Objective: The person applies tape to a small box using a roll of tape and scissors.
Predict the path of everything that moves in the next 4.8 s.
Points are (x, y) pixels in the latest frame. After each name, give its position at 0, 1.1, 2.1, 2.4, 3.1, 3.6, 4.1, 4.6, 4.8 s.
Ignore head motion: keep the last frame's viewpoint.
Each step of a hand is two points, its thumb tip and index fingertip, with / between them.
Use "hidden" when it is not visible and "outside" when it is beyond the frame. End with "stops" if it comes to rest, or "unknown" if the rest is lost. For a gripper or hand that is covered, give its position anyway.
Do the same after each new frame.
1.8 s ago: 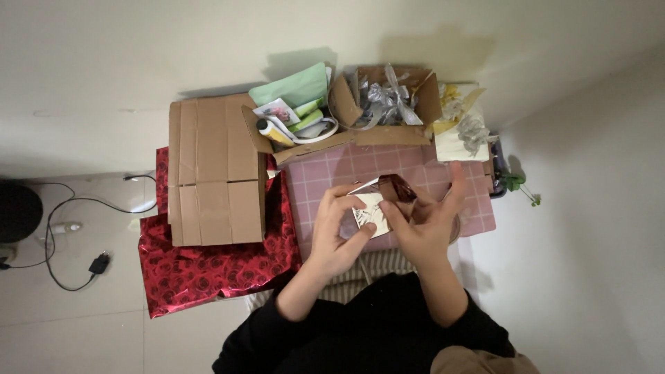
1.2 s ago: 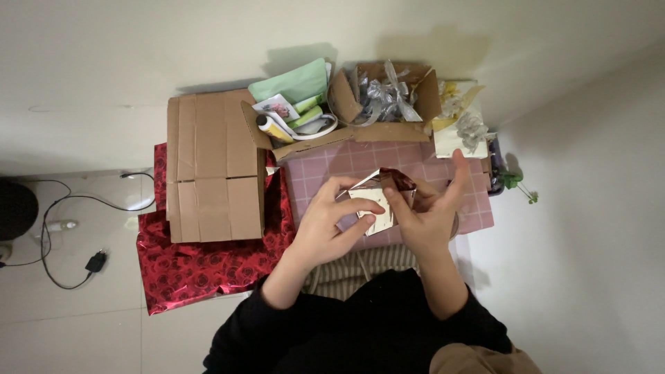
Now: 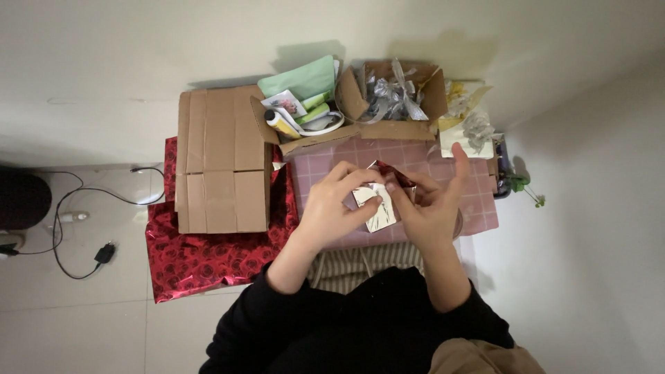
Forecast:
strip of clear tape: hidden hidden (448, 220) (405, 225) (390, 219) (391, 218) (393, 213) stops
left hand: (376, 203)/(381, 182) (381, 212)/(381, 205) (389, 232)/(385, 199) (391, 235)/(386, 204) (386, 233)/(384, 203) stops
right hand: (390, 188)/(457, 148) (385, 195)/(455, 157) (455, 226)/(450, 220) (405, 230)/(411, 219) (390, 232)/(397, 206) (395, 225)/(394, 206) (392, 224)/(396, 199) stops

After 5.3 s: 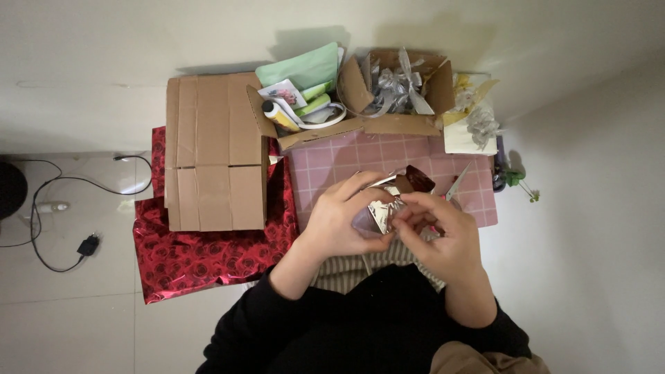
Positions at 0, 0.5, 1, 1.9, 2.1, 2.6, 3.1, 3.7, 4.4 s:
strip of clear tape: (396, 210) (392, 212) (396, 224) (398, 233) (403, 229) (474, 163) (477, 163) (480, 153) (436, 224)
left hand: (391, 231)/(389, 203) (388, 227)/(392, 201) (391, 230)/(392, 201) (392, 228)/(394, 205) (391, 231)/(390, 203) (395, 236)/(387, 195) (390, 216)/(361, 167) (397, 208)/(393, 172) (394, 208)/(393, 173)
right hand: (396, 222)/(401, 197) (390, 224)/(398, 196) (395, 232)/(397, 218) (393, 250)/(399, 241) (406, 243)/(427, 226) (393, 215)/(485, 172) (401, 196)/(496, 167) (406, 188)/(504, 164) (438, 233)/(457, 211)

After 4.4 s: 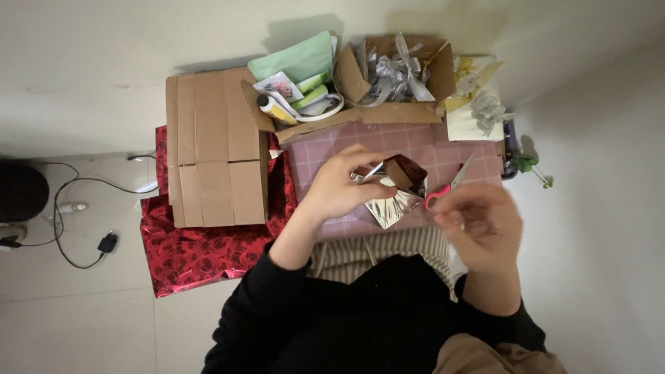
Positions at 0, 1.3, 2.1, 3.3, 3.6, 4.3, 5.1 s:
strip of clear tape: (434, 211) (385, 214) (384, 209) (389, 200) (394, 197) hidden hidden
right hand: (437, 219)/(455, 196) (385, 224)/(386, 204) (386, 221)/(384, 195) (386, 208)/(389, 185) (387, 203)/(396, 185) (392, 196)/(401, 179) (395, 179)/(431, 157)

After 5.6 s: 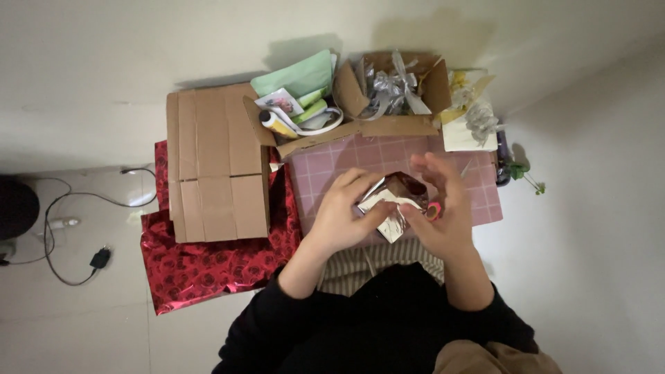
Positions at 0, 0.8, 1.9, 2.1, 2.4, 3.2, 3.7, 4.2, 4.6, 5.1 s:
small box wrapped in shiny foil paper: (391, 207) (382, 200) (388, 208) (385, 206) (387, 207) (380, 201) (382, 201) (382, 196) stops
left hand: (387, 205)/(388, 176) (383, 190)/(385, 171) (410, 187)/(424, 176) (418, 180)/(416, 181) (426, 172)/(426, 168) (366, 205)/(354, 172) (365, 205)/(365, 186) (378, 214)/(363, 193) (383, 212)/(365, 190) (386, 205)/(361, 173)
right hand: (397, 205)/(426, 156) (384, 216)/(390, 199) (380, 219)/(390, 195) (380, 217)/(390, 191) (379, 218)/(389, 191) (375, 218)/(383, 197) (382, 217)/(389, 191) (399, 196)/(414, 195) (396, 207)/(398, 190) (396, 220)/(402, 189)

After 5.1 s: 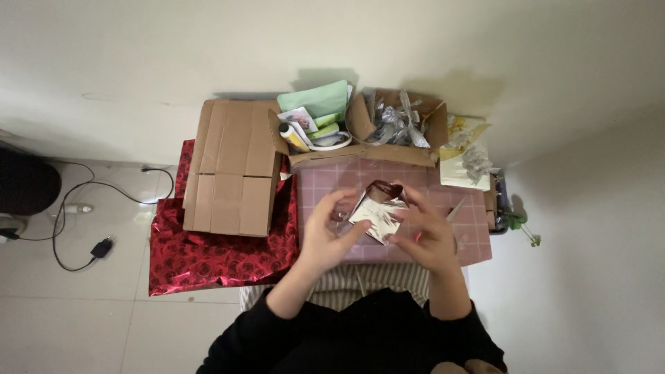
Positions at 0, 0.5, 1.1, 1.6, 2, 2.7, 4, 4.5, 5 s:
left hand: (376, 221)/(357, 189) (370, 203)/(367, 183) (378, 212)/(369, 186) (380, 209)/(375, 187) (383, 209)/(380, 186) (390, 213)/(384, 190) (390, 213)/(386, 190) (387, 214)/(386, 191) (390, 220)/(384, 191)
right hand: (383, 238)/(391, 209) (383, 215)/(385, 198) (384, 214)/(386, 200) (381, 210)/(385, 201) (407, 212)/(402, 185) (396, 199)/(407, 174) (396, 223)/(406, 194) (385, 228)/(400, 197) (367, 256)/(382, 214)

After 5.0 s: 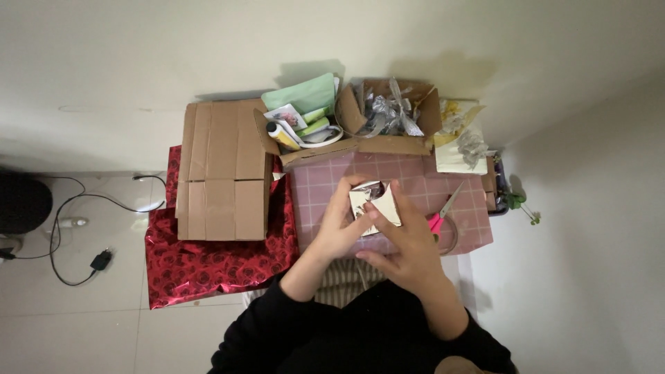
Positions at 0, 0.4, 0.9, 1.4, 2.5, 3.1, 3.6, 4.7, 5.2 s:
left hand: (379, 213)/(370, 184) (380, 205)/(364, 181) (376, 202)/(369, 181) (381, 208)/(382, 189) (386, 199)/(379, 186) (387, 198)/(375, 185) (388, 199)/(375, 185) (381, 197)/(375, 188) (391, 208)/(376, 187)
right hand: (358, 252)/(369, 209) (358, 259)/(368, 210) (355, 251)/(362, 215) (374, 258)/(376, 227) (401, 225)/(420, 221) (410, 223)/(431, 229) (407, 229)/(428, 221) (374, 254)/(404, 203) (365, 255)/(381, 212)

